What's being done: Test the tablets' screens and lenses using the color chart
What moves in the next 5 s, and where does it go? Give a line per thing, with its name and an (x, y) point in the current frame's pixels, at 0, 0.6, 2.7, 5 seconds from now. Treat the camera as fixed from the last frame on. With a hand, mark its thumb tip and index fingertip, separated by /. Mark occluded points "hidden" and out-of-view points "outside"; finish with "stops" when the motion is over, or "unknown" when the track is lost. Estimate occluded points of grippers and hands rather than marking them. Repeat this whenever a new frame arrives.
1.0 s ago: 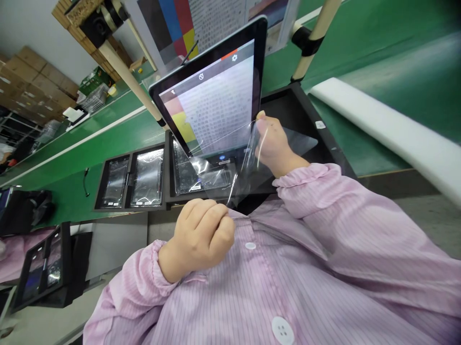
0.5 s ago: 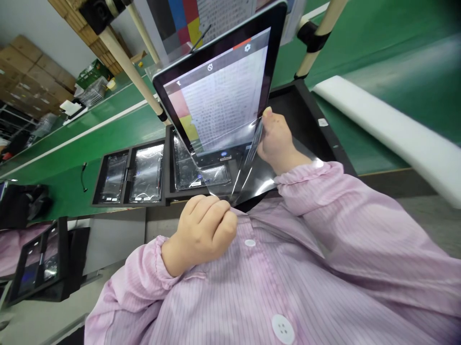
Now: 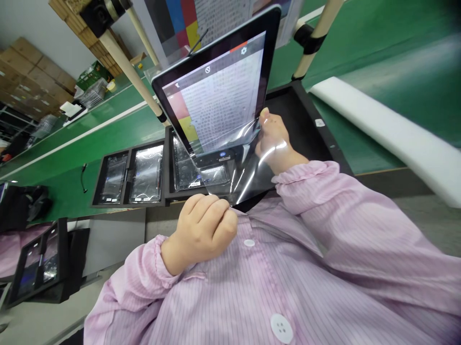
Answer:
black tablet: (218, 96) (217, 102) (269, 142) (269, 142)
black two-slot tray: (249, 172) (249, 172) (249, 172) (231, 155)
left hand: (222, 214)/(233, 220) (166, 125)/(111, 90) (235, 146)/(220, 128) (165, 181)/(166, 180)

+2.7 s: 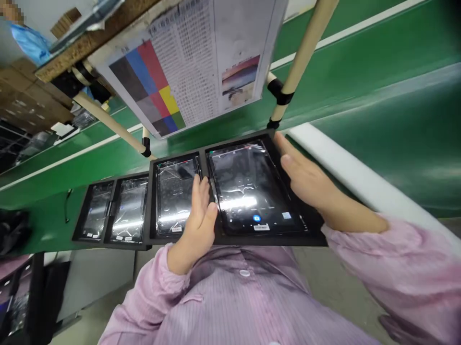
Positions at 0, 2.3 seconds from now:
left hand: (210, 200)/(198, 176) (149, 215)/(150, 213)

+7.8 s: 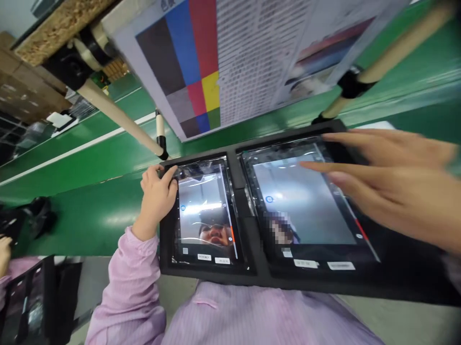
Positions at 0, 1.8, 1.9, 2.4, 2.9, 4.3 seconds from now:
black tablet: (204, 213) (238, 181) (251, 183) (264, 166) (261, 167) (260, 165)
left hand: (172, 179)/(175, 166) (219, 258)/(152, 242) (230, 254)/(164, 238) (237, 244)/(181, 234) (240, 248)/(180, 245) (241, 247)/(180, 236)

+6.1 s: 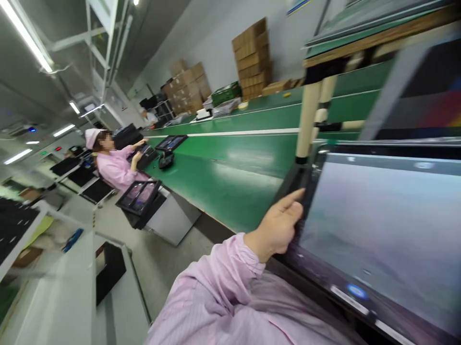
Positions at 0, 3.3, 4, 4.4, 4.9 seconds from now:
black tablet: (385, 240) (331, 235) stops
left hand: (302, 204)/(308, 193) (341, 291)/(362, 297) (392, 307)/(386, 261) (441, 302)/(331, 201) (415, 293)/(330, 212)

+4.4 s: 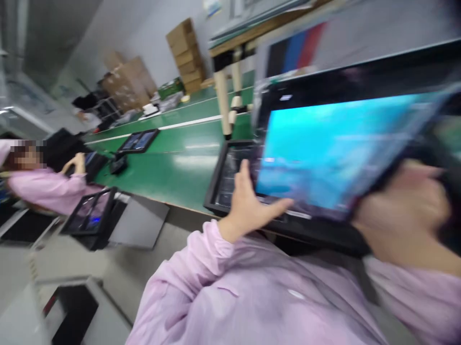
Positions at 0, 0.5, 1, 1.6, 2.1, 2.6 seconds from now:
black tablet: (339, 144) (329, 142) (333, 138) (336, 136) (337, 135) (342, 136)
left hand: (300, 206)/(247, 162) (293, 208)/(246, 170) stops

